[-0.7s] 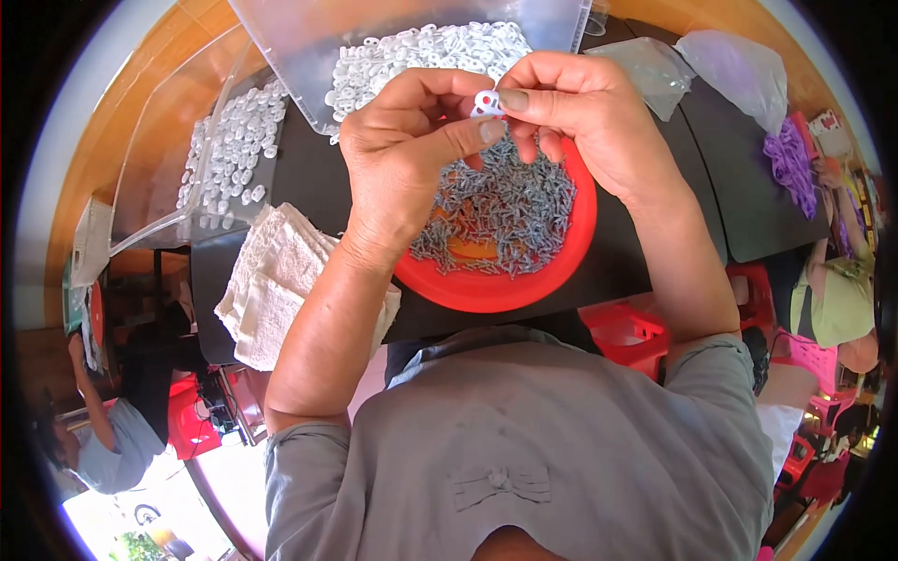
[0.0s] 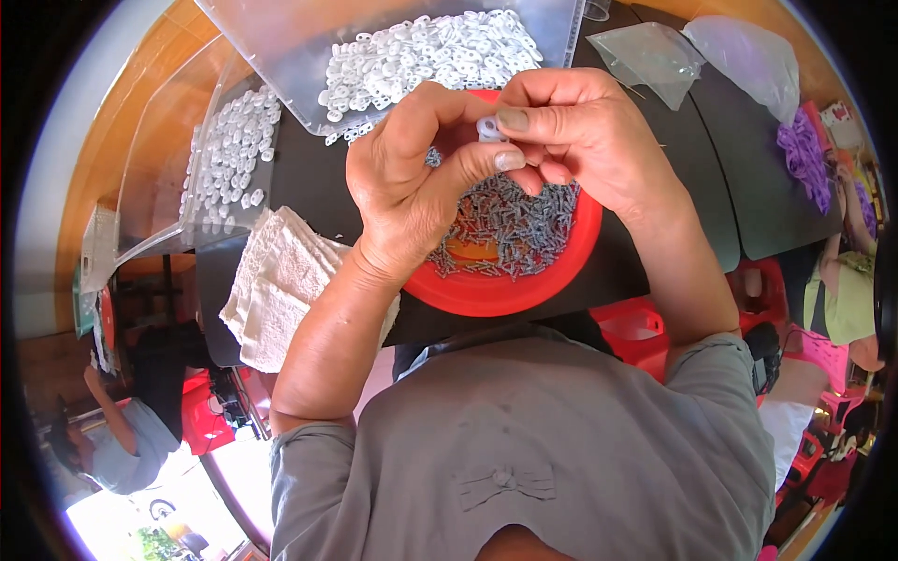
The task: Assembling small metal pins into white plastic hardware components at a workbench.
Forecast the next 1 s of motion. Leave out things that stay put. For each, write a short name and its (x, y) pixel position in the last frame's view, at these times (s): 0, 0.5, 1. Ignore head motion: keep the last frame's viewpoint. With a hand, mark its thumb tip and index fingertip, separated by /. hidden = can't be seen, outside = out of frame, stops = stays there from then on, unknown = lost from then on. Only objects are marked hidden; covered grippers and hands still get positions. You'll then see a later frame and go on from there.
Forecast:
small white plastic component: (490, 129) (482, 114) (479, 111)
left hand: (508, 147)/(485, 120) (507, 132)/(490, 110) (494, 123)/(479, 107)
right hand: (502, 107)/(508, 138) (500, 102)/(494, 131) (510, 101)/(493, 117)

